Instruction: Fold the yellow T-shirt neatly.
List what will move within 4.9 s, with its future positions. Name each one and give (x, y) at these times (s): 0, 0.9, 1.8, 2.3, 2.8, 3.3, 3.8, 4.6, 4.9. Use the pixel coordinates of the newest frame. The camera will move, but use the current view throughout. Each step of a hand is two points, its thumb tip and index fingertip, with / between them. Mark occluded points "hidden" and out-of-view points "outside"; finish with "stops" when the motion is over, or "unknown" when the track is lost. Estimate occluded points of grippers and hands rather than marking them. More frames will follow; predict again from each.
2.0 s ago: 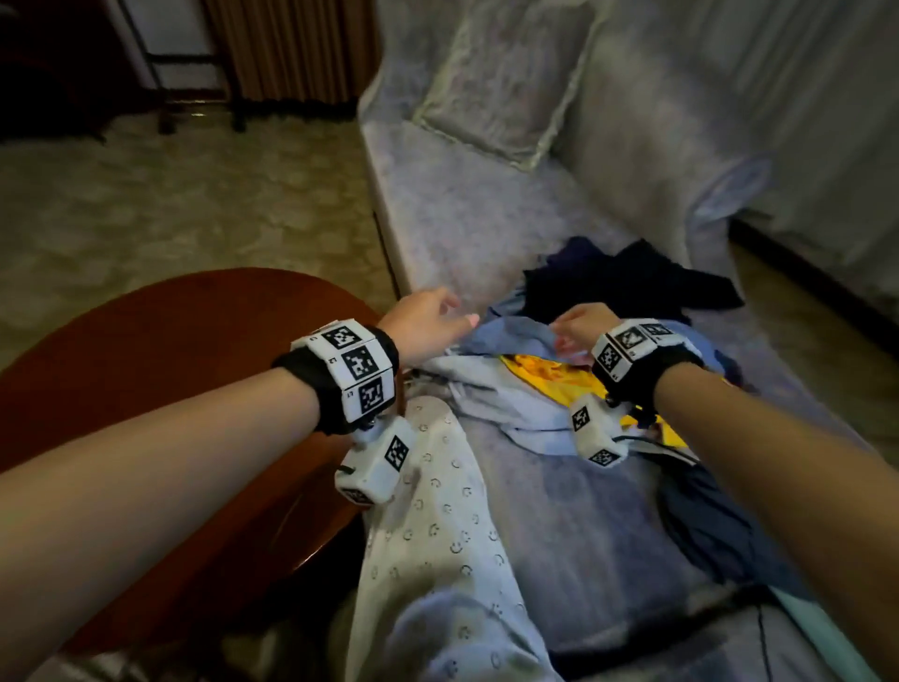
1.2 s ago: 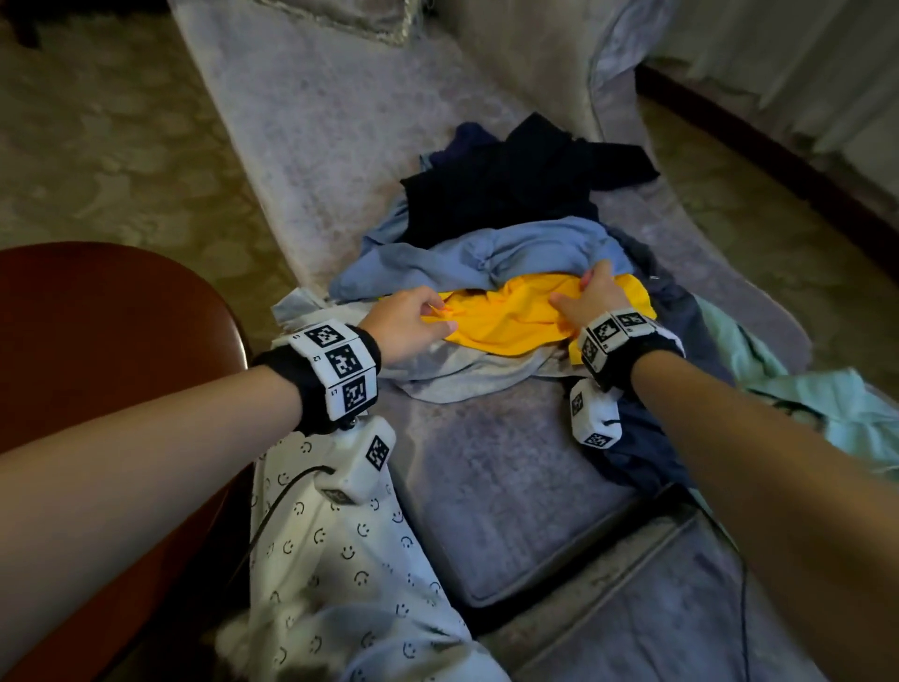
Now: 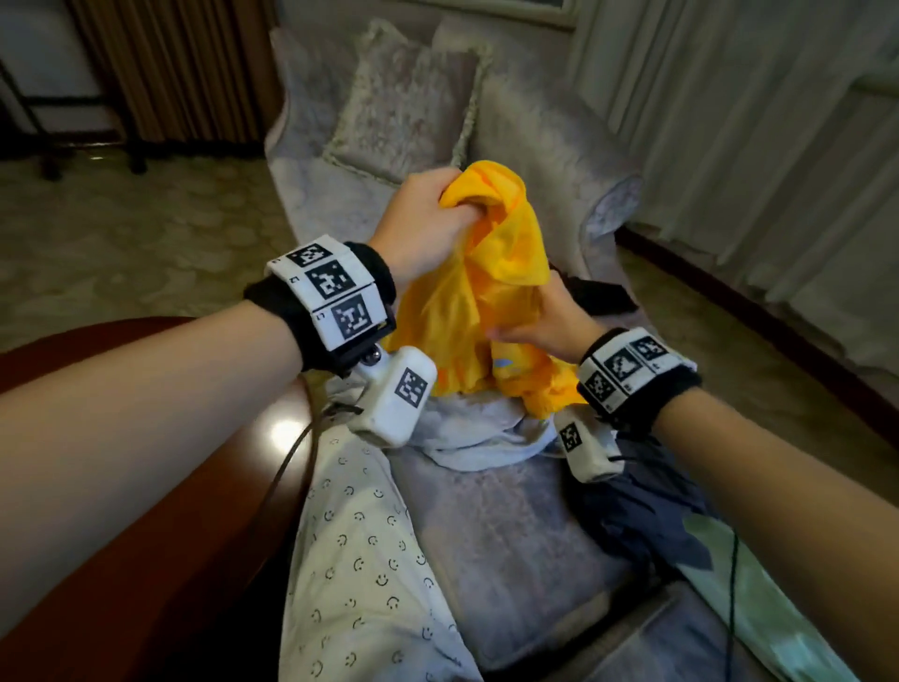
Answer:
yellow T-shirt: (472, 288) (76, 430) (68, 449) (46, 489) (122, 470) (43, 424) outside hidden outside
left hand: (484, 210)/(490, 215) outside outside/(21, 367) outside (92, 468)/(61, 458) outside unknown
right hand: (474, 324)/(504, 257) (261, 303)/(260, 310) (101, 409)/(143, 410) (147, 499)/(154, 446) (212, 461)/(188, 426) (239, 300)/(223, 300) outside unknown

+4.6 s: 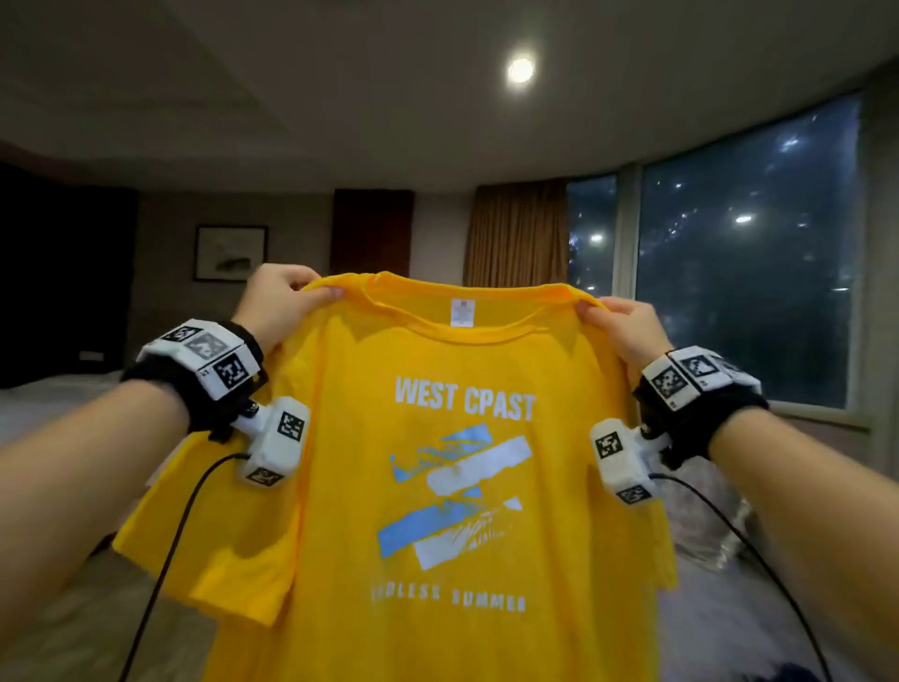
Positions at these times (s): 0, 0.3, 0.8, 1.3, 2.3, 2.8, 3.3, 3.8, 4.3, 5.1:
yellow T-shirt: (449, 527) (439, 641) outside outside outside outside outside outside outside outside
left hand: (348, 285)/(339, 300) (367, 467)/(352, 481) (375, 603)/(368, 592) outside/(396, 640) (281, 670)/(287, 653) (362, 641)/(357, 619) outside/(418, 638) outside/(418, 636) outside/(419, 634) outside/(437, 633)
right hand: (577, 303)/(569, 316) (523, 473)/(522, 478) (485, 602)/(493, 601) (454, 676)/(466, 630) (457, 662)/(471, 621) (457, 663)/(472, 623) (463, 656)/(473, 625) (542, 668)/(563, 673) (574, 681)/outside (571, 652)/(571, 646)

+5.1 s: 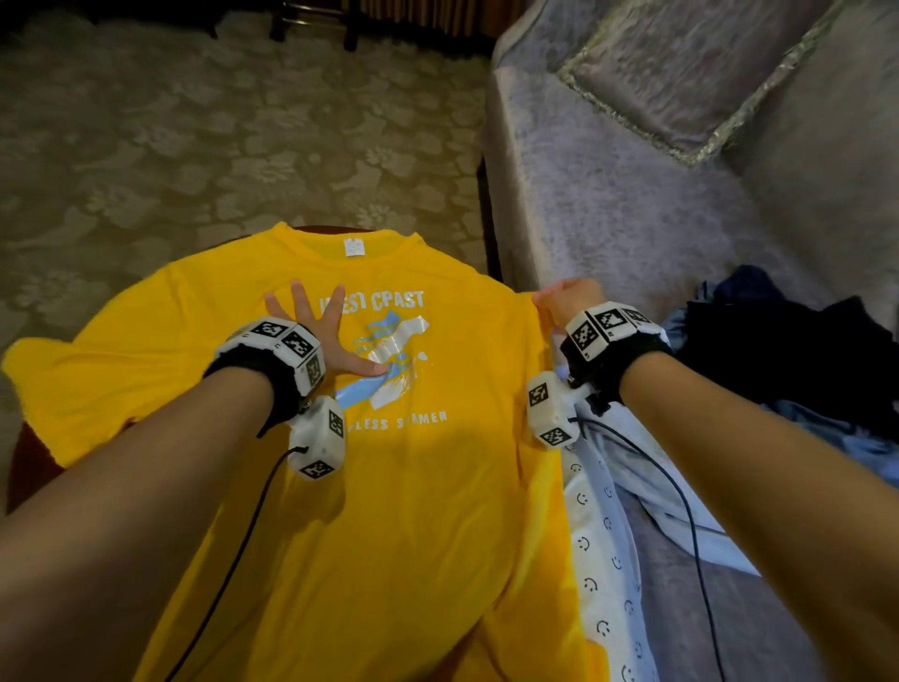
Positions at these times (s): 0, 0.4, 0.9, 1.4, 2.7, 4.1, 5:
yellow T-shirt: (386, 443) (372, 464) (345, 468) (284, 475) (288, 463) (268, 444) (297, 434)
left hand: (385, 370)/(337, 285) (361, 337)/(337, 288) (286, 403)/(276, 328) (150, 266)/(203, 311) (111, 367)/(98, 349) (32, 301)/(17, 311) (193, 374)/(196, 309)
right hand: (532, 299)/(538, 297) (375, 291)/(380, 289) (367, 360)/(390, 335) (198, 295)/(169, 293) (287, 292)/(297, 268) (262, 239)/(256, 234) (317, 204)/(311, 211)

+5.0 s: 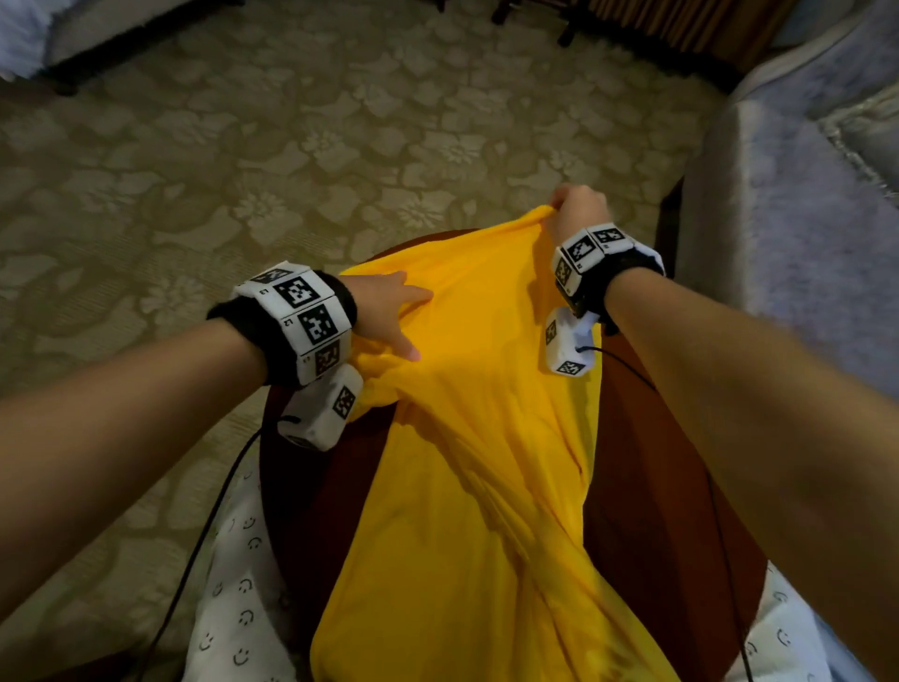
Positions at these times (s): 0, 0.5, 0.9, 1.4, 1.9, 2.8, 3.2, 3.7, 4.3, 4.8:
yellow T-shirt: (485, 443) (483, 463) (502, 447) (520, 430) (542, 481) (568, 508) (561, 532) (563, 515) (554, 544) (526, 530)
left hand: (419, 354)/(428, 288) (431, 387)/(445, 309) (454, 380)/(463, 304) (487, 329)/(488, 263) (544, 404)/(539, 367) (592, 540)/(559, 540) (571, 539)/(580, 553) (603, 619)/(598, 617) (490, 628)/(477, 625) outside
right hand: (570, 220)/(555, 223) (524, 399)/(540, 358) (562, 394)/(561, 328) (583, 343)/(584, 284) (626, 473)/(647, 469) (632, 561)/(625, 537) (633, 522)/(619, 514) (634, 533)/(618, 524) (644, 541)/(625, 536) (589, 531)/(600, 527)

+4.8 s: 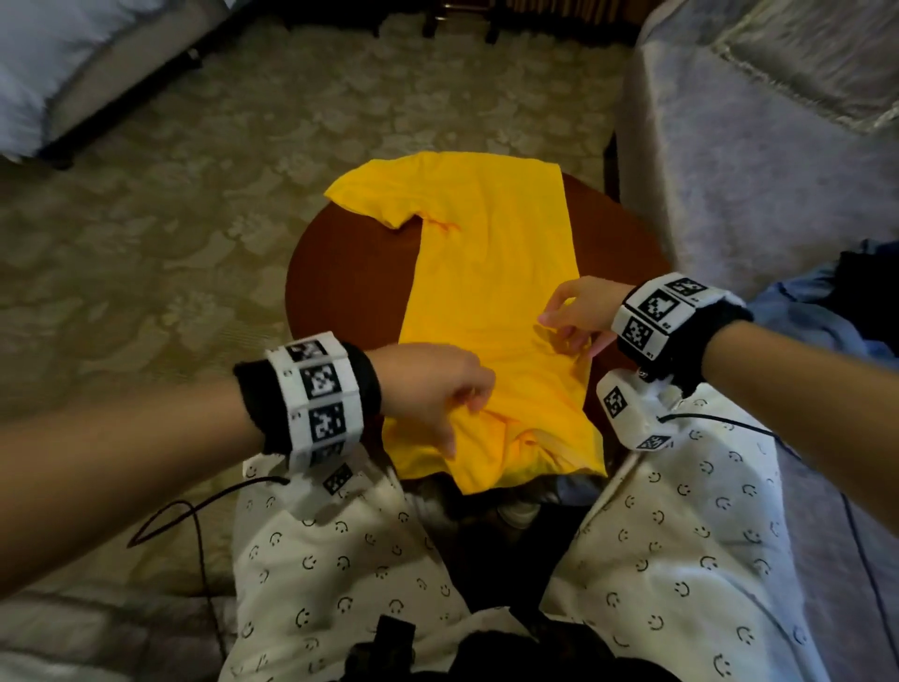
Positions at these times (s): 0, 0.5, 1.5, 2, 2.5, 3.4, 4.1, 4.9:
yellow T-shirt: (485, 309) (495, 316) (485, 327) (492, 294) (486, 316) (479, 317) (474, 342) (464, 350)
left hand: (457, 454)/(473, 412) (466, 422)/(466, 420) (440, 395)/(442, 366) (424, 369)/(415, 356) (394, 382)/(396, 376) (456, 417)/(415, 405) (436, 437)/(425, 451) (363, 463)/(364, 456)
right hand: (536, 317)/(549, 323) (531, 465)/(545, 423) (498, 358)/(516, 348) (437, 352)/(426, 335) (423, 405)/(438, 402) (467, 363)/(467, 364) (482, 368)/(489, 334) (481, 369)/(485, 333)

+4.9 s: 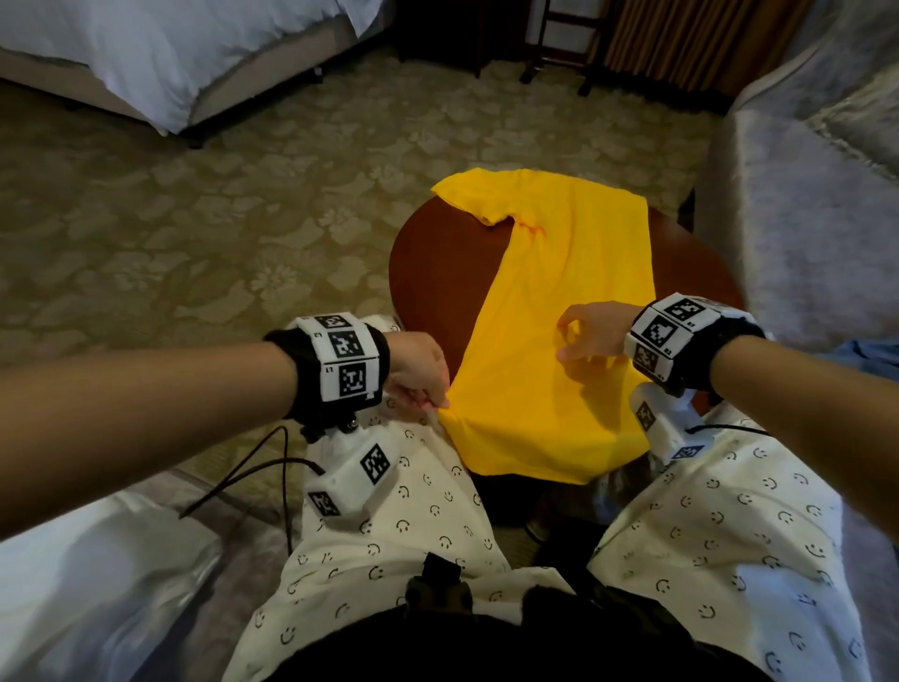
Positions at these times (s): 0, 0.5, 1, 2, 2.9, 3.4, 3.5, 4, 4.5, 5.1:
yellow T-shirt: (551, 321) (554, 315) (553, 316) (566, 308) (561, 323) (561, 321) (563, 318) (565, 319) (582, 307) (569, 323)
left hand: (442, 403)/(445, 396) (465, 377)/(455, 369) (506, 289)/(488, 305) (529, 218)/(527, 204) (492, 197)/(461, 201) (464, 199)/(450, 199) (462, 196)/(450, 199) (485, 203)/(459, 210) (579, 177)/(552, 189) (554, 248)/(546, 210)
right hand: (553, 352)/(559, 325) (554, 352)/(561, 324) (568, 303)/(579, 289) (574, 261)/(592, 241) (521, 263)/(538, 217) (526, 232)/(538, 217) (530, 248)/(540, 214) (534, 263)/(546, 234) (607, 247)/(623, 249) (570, 265)/(579, 233)

